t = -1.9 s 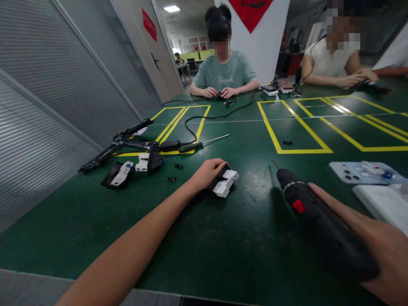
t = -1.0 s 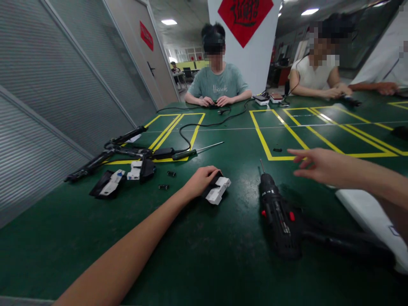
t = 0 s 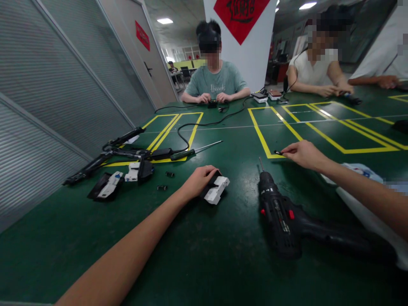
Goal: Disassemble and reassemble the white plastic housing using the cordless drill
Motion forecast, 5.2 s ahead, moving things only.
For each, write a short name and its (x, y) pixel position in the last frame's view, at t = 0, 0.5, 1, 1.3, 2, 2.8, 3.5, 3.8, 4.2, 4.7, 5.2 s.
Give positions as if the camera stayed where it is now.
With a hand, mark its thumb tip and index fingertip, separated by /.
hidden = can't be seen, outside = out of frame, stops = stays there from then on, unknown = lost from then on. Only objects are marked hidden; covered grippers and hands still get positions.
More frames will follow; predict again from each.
small black clip: (278, 153) (254, 165) (235, 184) (233, 182) (236, 183) (232, 178) (235, 183) (239, 189) (212, 194) (184, 199) (162, 204)
left hand: (219, 170)/(222, 176) (220, 168)/(224, 161) (234, 188)/(239, 178) (234, 186)/(238, 179) (220, 172)/(228, 166) (230, 179)/(232, 167) (227, 187)/(238, 179) (232, 194)/(241, 186) (233, 199)/(242, 197) (206, 192)/(213, 186) (158, 208)/(168, 197)
right hand: (285, 154)/(282, 154) (262, 170)/(257, 171) (244, 186)/(239, 189) (239, 187)/(235, 187) (243, 187)/(237, 186) (238, 180)/(232, 179) (237, 182)/(229, 180) (237, 185)/(229, 184) (236, 195)/(231, 199) (238, 187)/(226, 184) (239, 183)/(229, 183)

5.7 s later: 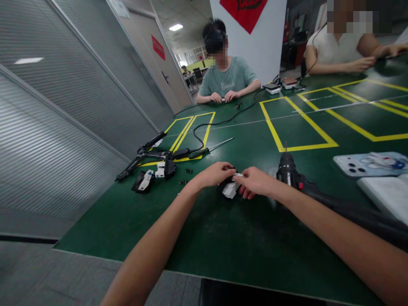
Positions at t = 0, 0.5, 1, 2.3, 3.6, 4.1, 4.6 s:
white plastic housing: (231, 188) (241, 174) (239, 175) (169, 185) (115, 216) (117, 214) (118, 211)
black mounting bracket: (224, 184) (219, 183) (223, 173) (161, 184) (106, 216) (108, 215) (112, 214)
left hand: (235, 172)/(234, 174) (226, 169)/(226, 170) (235, 172)/(228, 154) (161, 177)/(171, 172) (120, 213)/(111, 203) unknown
right hand: (235, 177)/(237, 184) (247, 169)/(245, 169) (244, 169)/(242, 166) (174, 181)/(175, 172) unknown

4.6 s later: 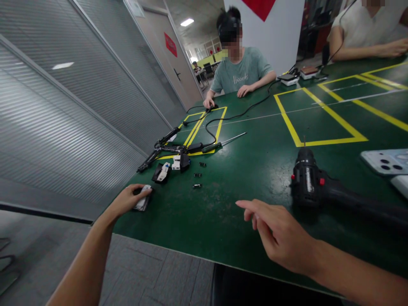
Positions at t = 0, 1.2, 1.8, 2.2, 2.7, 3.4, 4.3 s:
white and blue housing on black bracket: (162, 173) (151, 168) (221, 160) (237, 165) (236, 167) (240, 169) (244, 175)
small black clip: (198, 175) (196, 175) (226, 152) (235, 160) (234, 163) (241, 170) (243, 174)
left hand: (151, 189)/(149, 187) (155, 164)/(154, 165) (219, 151)/(226, 153) (234, 156)/(239, 158) (231, 153)/(243, 160) (240, 167)/(239, 155) (244, 171)/(246, 161)
right hand: (259, 223)/(236, 206) (197, 175)/(201, 173) (231, 155)/(227, 151) (240, 161)/(233, 158) (243, 164)/(233, 163) (246, 170)/(243, 166) (258, 181)/(245, 172)

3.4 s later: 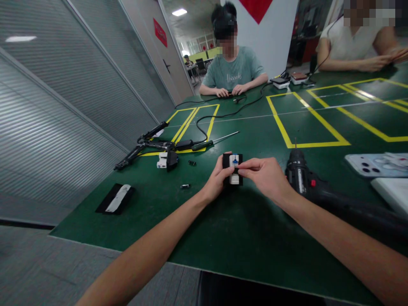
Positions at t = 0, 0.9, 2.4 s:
left hand: (233, 167)/(232, 155) (238, 171)/(240, 161) (237, 170)/(237, 164)
right hand: (239, 171)/(236, 166) (251, 183)/(239, 172) (255, 182)/(248, 159)

